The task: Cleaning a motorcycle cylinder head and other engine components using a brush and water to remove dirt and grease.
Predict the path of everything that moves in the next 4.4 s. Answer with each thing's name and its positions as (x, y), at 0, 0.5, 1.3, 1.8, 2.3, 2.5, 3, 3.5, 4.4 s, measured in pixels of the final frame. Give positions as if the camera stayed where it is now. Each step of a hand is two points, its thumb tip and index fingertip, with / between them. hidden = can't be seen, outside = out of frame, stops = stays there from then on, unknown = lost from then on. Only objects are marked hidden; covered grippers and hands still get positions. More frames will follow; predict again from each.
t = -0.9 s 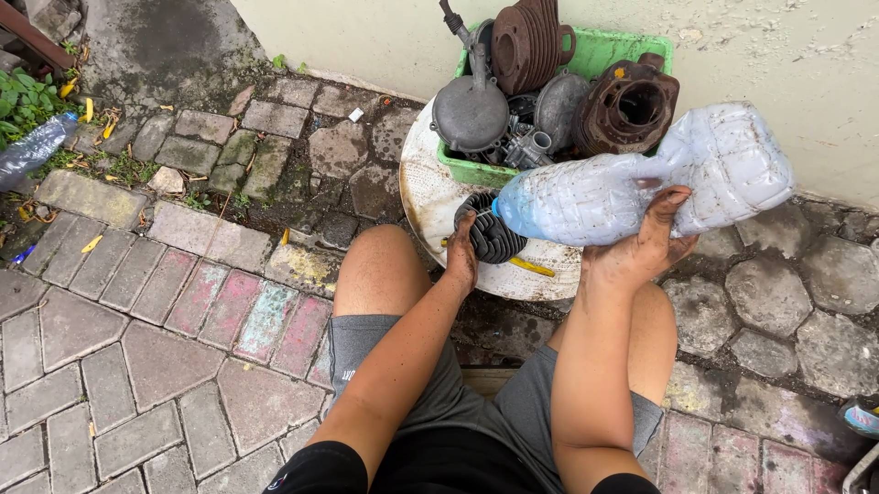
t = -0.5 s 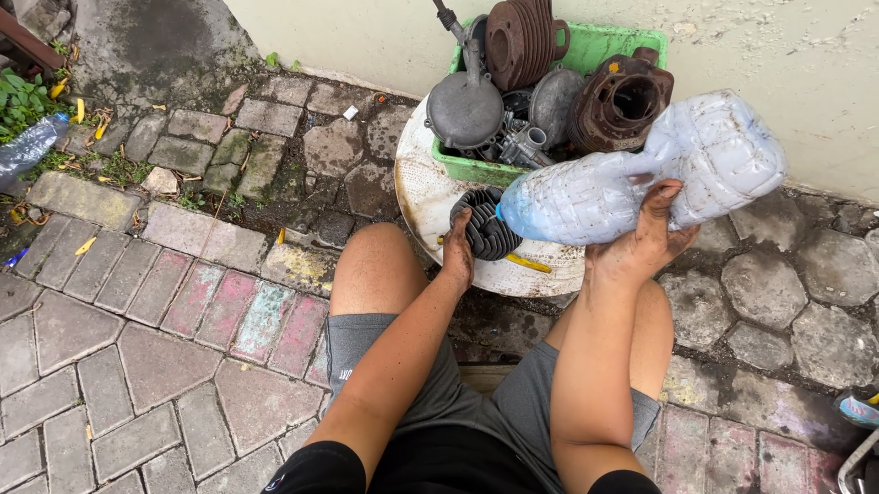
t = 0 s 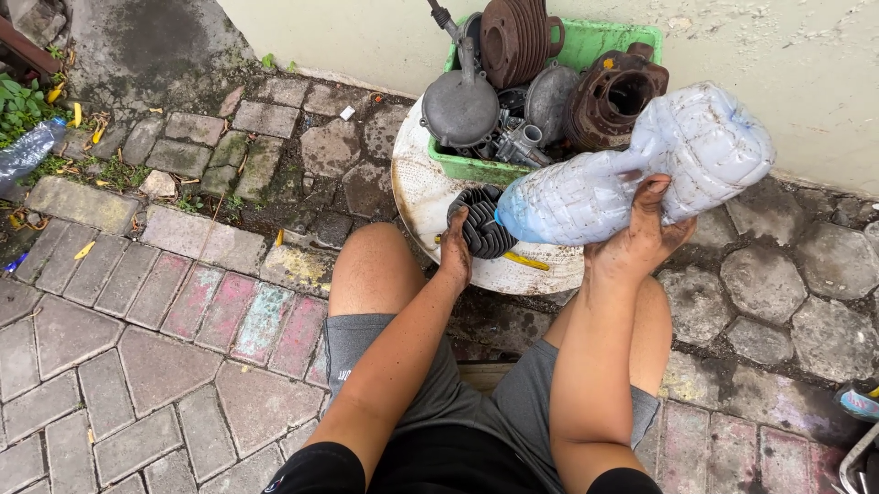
black finned cylinder head: (482, 222) (485, 222) (486, 221) (484, 221) (485, 221) (484, 221) (485, 221) (484, 220) (434, 210)
large plastic bottle with blue cap: (635, 170) (652, 175) (667, 177) (664, 188) (652, 182) (662, 183) (666, 181) (672, 210) (588, 210)
left hand: (462, 209)/(470, 217) (468, 207)/(478, 215) (465, 215)/(476, 221) (464, 211)/(466, 208) (465, 210)/(467, 204) (465, 211)/(465, 206) (465, 211)/(466, 207) (463, 209)/(468, 205) (396, 197)/(417, 205)
right hand: (642, 151)/(682, 162) (675, 167)/(710, 160) (683, 163)/(731, 184) (698, 189)/(718, 186) (670, 184)/(704, 165) (687, 190)/(717, 183) (689, 187)/(719, 178) (742, 219)/(728, 191) (626, 193)/(622, 220)

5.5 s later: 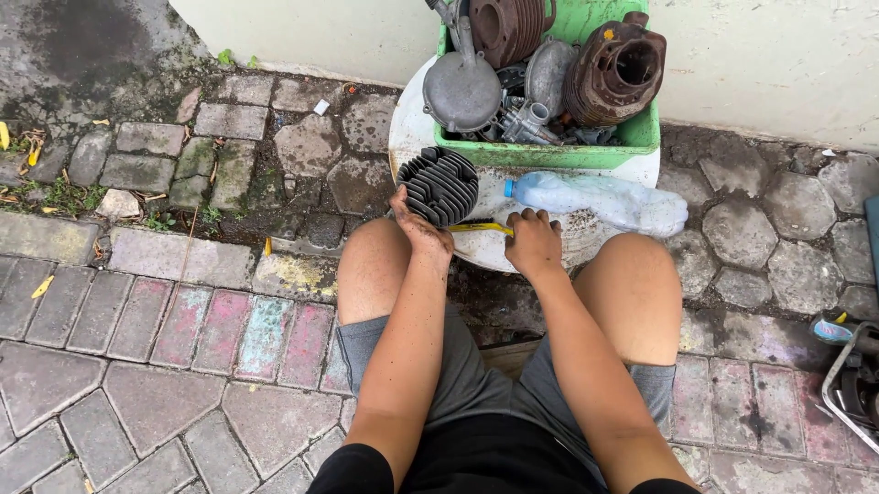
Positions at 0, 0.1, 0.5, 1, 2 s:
black finned cylinder head: (438, 185) (439, 187) (439, 191) (464, 190) (465, 194)
yellow-handled brush: (488, 226) (487, 224) (531, 179) (489, 217) (509, 208)
left hand: (398, 175)/(416, 190) (397, 175)/(417, 189) (401, 153)/(412, 175) (435, 179)/(447, 185) (453, 194)/(453, 186)
right hand: (509, 240)/(511, 228) (512, 233)/(512, 229) (541, 217)/(542, 204) (503, 243)/(503, 237) (524, 232)/(516, 227)

